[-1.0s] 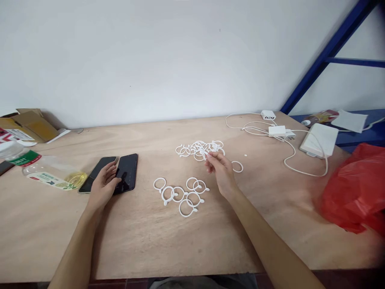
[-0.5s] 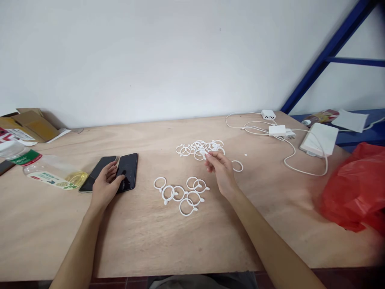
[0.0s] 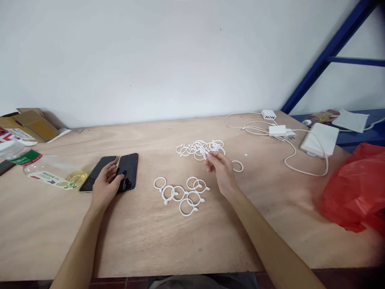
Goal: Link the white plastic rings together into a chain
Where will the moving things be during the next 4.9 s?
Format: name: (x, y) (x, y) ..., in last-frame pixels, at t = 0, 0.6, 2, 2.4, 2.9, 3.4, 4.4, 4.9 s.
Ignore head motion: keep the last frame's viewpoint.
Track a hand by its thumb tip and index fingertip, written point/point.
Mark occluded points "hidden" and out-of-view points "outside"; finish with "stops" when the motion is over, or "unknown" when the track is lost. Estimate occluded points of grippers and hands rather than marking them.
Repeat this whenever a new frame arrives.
white plastic ring: (205, 154) (206, 154) (192, 169) (192, 175) hidden hidden hidden hidden
white plastic ring: (199, 156) (199, 156) (199, 156) (199, 156) (206, 160) (194, 167) hidden hidden
white plastic ring: hidden hidden hidden hidden (195, 156) (195, 156) (200, 162) (191, 162)
left hand: (124, 173)/(117, 161) (131, 173)/(121, 161) (196, 171)/(193, 156) (196, 177)/(200, 167) (196, 173)/(196, 169) (199, 171)/(197, 159) (192, 170)/(195, 171) (192, 164)/(195, 158)
right hand: (207, 154)/(207, 156) (207, 154)/(207, 156) (194, 164)/(191, 164) (204, 160)/(200, 163) (205, 164)/(202, 166) (198, 162)/(196, 158) (201, 166)/(197, 166) (191, 168)/(191, 165)

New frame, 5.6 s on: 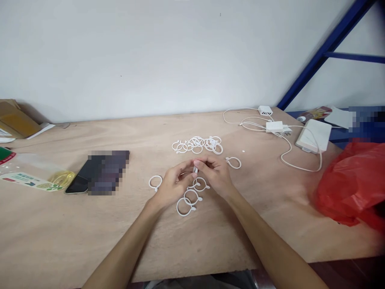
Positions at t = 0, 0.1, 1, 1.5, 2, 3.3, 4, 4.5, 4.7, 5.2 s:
white plastic ring: (197, 149) (197, 149) (194, 157) (188, 161) (192, 167) (185, 170) hidden hidden hidden hidden
white plastic ring: hidden hidden hidden (217, 149) (217, 149) (216, 152) (181, 160) (190, 170) stops
left hand: (198, 173)/(201, 159) (194, 172)/(197, 160) (189, 167)/(188, 160) (193, 167)/(191, 160) (196, 172)/(196, 173) (186, 177)/(189, 166) (191, 163)/(189, 155) (196, 174)/(194, 176) (197, 178)/(196, 179) (184, 176)/(187, 159)
right hand: (194, 160)/(192, 163) (196, 158)/(191, 159) (194, 163)/(189, 165) (193, 160)/(191, 155) (193, 161)/(191, 164) (215, 156)/(214, 156) (189, 166)/(182, 166) (192, 161)/(188, 161) (192, 163)/(189, 170) (229, 161)/(230, 157)

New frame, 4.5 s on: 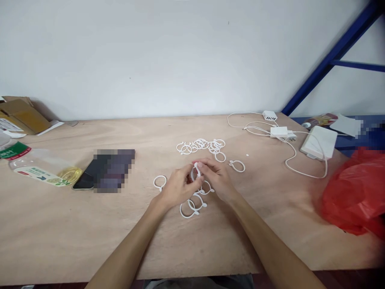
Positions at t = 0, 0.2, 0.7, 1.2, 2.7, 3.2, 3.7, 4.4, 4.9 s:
white plastic ring: (238, 166) (238, 166) (238, 163) (209, 163) (199, 174) (189, 169) hidden hidden hidden
white plastic ring: (220, 157) (220, 157) (220, 157) (220, 157) (220, 157) (219, 158) (192, 160) (194, 164) (200, 170)
left hand: (201, 175)/(198, 178) (202, 179)/(200, 180) (189, 177)/(191, 161) (200, 176)/(196, 159) (202, 179)/(202, 166) (193, 175)/(193, 165) (196, 165)/(191, 153) (199, 170)/(198, 160) (203, 175)/(204, 176)
right hand: (198, 163)/(193, 163) (198, 164)/(195, 171) (233, 165)/(234, 160) (210, 161)/(209, 156) (201, 164)/(199, 169) (216, 159)/(216, 157) (196, 166)/(192, 165) (199, 164)/(196, 160) (201, 163)/(200, 165)

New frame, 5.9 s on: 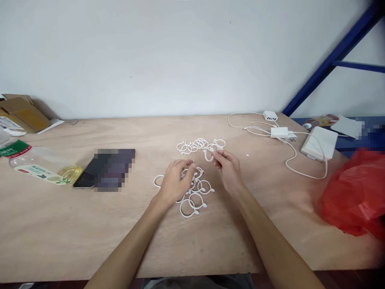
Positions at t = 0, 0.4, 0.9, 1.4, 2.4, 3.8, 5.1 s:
white plastic ring: (209, 154) (189, 158) (199, 169) (194, 175) hidden hidden hidden
white plastic ring: hidden (215, 149) (215, 149) (215, 150) (192, 161) (193, 176) hidden
white plastic ring: hidden (212, 148) (212, 148) (212, 148) (212, 148) (212, 150) (191, 163)
left hand: (195, 165)/(196, 163) (195, 161)/(195, 158) (205, 174)/(204, 174) (194, 181)/(200, 168) (189, 160)/(191, 161) (194, 181)/(200, 169) (189, 163)/(190, 161)
right hand: (212, 152)/(212, 158) (193, 167)/(190, 165) (200, 161)/(198, 168) (210, 158)/(213, 150) (195, 169)/(195, 168) (213, 158)/(214, 151) (197, 165)/(199, 160)

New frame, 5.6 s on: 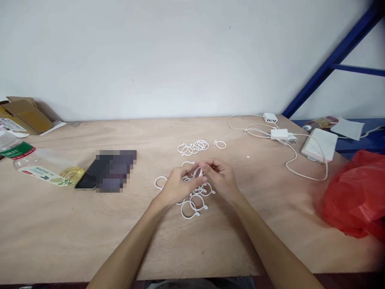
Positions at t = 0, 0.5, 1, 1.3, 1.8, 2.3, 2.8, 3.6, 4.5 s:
white plastic ring: (221, 145) (221, 145) (220, 149) (199, 160) (200, 168) (194, 173) hidden hidden hidden
white plastic ring: hidden hidden (182, 149) (182, 149) (182, 149) (182, 149) (182, 150) (200, 163) (196, 167)
left hand: (207, 176)/(207, 169) (203, 178)/(205, 171) (203, 182)/(202, 166) (198, 171)/(194, 155) (203, 174)/(202, 167) (200, 180)/(199, 168) (183, 158)/(182, 154) (191, 163)/(192, 161) (193, 163)/(194, 161)
right hand: (201, 164)/(199, 168) (205, 158)/(202, 163) (220, 152)/(218, 151) (205, 159)/(203, 159) (199, 165)/(197, 163) (200, 166)/(198, 163) (204, 164)/(201, 163) (195, 168)/(195, 153) (194, 170)/(190, 160)

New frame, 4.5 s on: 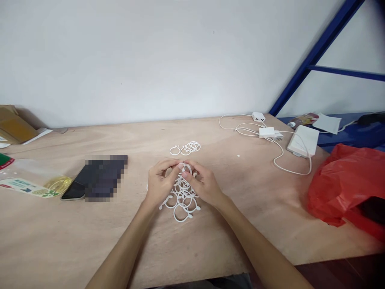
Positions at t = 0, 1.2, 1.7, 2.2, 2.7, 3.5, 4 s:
white plastic ring: (174, 150) (174, 150) (174, 151) (191, 167) (190, 172) (171, 171) hidden
white plastic ring: (185, 150) (185, 150) (185, 150) (185, 150) (185, 150) (183, 152) (175, 162)
left hand: (182, 165)/(184, 163) (154, 155)/(145, 146) (172, 152)/(172, 150) (191, 165)/(196, 164) (197, 178)/(198, 170) (178, 175)/(178, 164) (181, 160)/(181, 156)
right hand: (184, 172)/(180, 163) (187, 170)/(185, 164) (189, 168)/(187, 163) (192, 165)/(188, 161) (193, 165)/(189, 167) (183, 156)/(179, 157) (183, 165)/(180, 165)

